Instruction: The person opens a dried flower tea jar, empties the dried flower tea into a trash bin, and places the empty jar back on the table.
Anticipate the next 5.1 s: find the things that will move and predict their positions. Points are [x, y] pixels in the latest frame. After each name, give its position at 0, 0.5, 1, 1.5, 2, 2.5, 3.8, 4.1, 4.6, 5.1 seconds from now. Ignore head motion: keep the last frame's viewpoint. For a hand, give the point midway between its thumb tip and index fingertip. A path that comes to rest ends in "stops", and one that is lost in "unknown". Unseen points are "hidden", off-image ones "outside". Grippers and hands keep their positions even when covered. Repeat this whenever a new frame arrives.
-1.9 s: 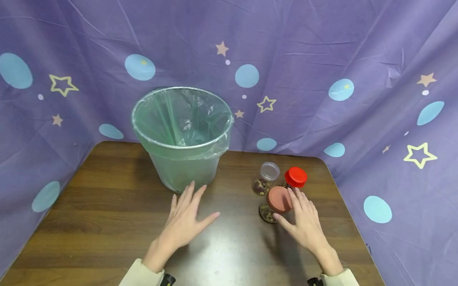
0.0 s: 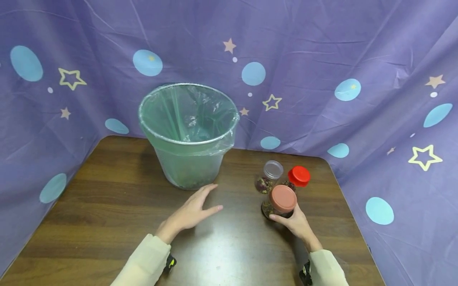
large clear jar of dried flower tea: [276, 207] [275, 207] [267, 209] [255, 214] [249, 218] [247, 219] [243, 221] stops
terracotta pink jar lid: [283, 198] [281, 198] [269, 200] [253, 204] [245, 208] [239, 211] [230, 213] [228, 215] [230, 212] [230, 210]
left hand: [214, 195] [215, 198] [222, 197] [230, 201] [243, 211] [241, 219] [236, 212] [233, 216] [234, 214] [234, 206]
right hand: [273, 205] [272, 206] [262, 208] [252, 210] [245, 212] [239, 214] [235, 221] [232, 224] [231, 224] [234, 221]

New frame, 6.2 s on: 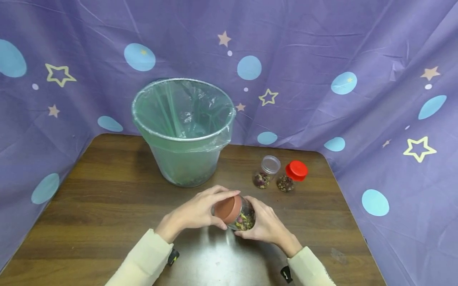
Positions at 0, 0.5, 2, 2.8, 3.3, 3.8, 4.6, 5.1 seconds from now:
left hand: [228, 210] [231, 203] [230, 209] [231, 201] [234, 202] [233, 202] [229, 208] [234, 208]

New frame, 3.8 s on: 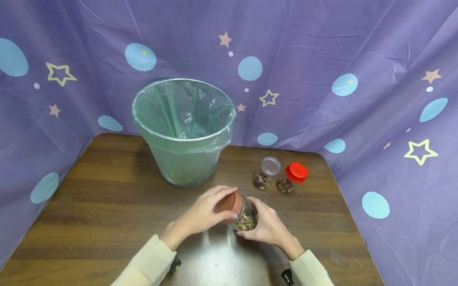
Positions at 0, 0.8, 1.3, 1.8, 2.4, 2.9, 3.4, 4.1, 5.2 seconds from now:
terracotta pink jar lid: [229, 206] [230, 209] [232, 209] [232, 209] [232, 209] [233, 208] [232, 208] [232, 204] [220, 196]
left hand: [232, 203] [228, 209] [234, 209] [231, 211] [232, 210] [233, 208] [233, 208] [233, 202] [222, 195]

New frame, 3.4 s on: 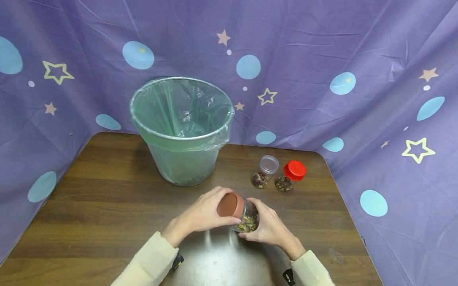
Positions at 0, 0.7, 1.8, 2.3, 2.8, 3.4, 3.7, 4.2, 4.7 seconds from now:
large clear jar of dried flower tea: [245, 214] [246, 212] [248, 211] [250, 211] stops
terracotta pink jar lid: [230, 207] [230, 203] [219, 195] [212, 195] [201, 195] [189, 197] [183, 199] [177, 201] [175, 204]
left hand: [232, 207] [232, 201] [220, 194] [214, 192] [202, 194] [190, 196] [185, 199] [178, 200] [177, 204]
right hand: [239, 217] [239, 215] [245, 213] [248, 213] stops

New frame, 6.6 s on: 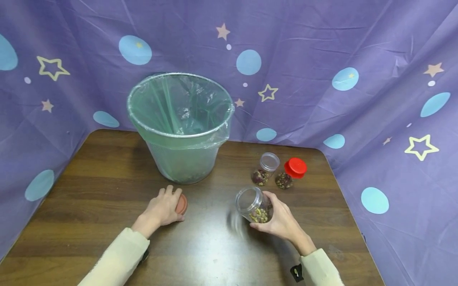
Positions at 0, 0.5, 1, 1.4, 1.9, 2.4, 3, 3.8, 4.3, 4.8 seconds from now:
large clear jar of dried flower tea: [254, 206] [256, 202] [258, 201] [259, 198] [263, 193] [265, 189] [263, 186] [262, 186] [262, 181] [261, 170]
left hand: [177, 205] [179, 200] [172, 188] [161, 178] [150, 166] [127, 136] [115, 108] [124, 91] [130, 99] [128, 98]
right hand: [251, 208] [253, 206] [256, 204] [257, 201] [261, 197] [262, 192] [261, 189] [260, 189] [260, 185] [258, 174]

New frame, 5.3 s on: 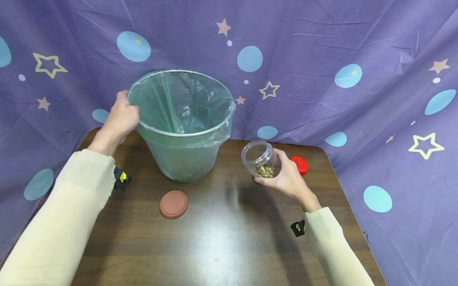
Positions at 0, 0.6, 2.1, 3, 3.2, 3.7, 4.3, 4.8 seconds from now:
large clear jar of dried flower tea: [261, 160] [263, 146] [247, 104] [242, 98] [240, 99] [237, 98] [229, 99] [224, 99]
right hand: [258, 164] [259, 150] [247, 108] [241, 99] [239, 98] [236, 95] [232, 93] [228, 92]

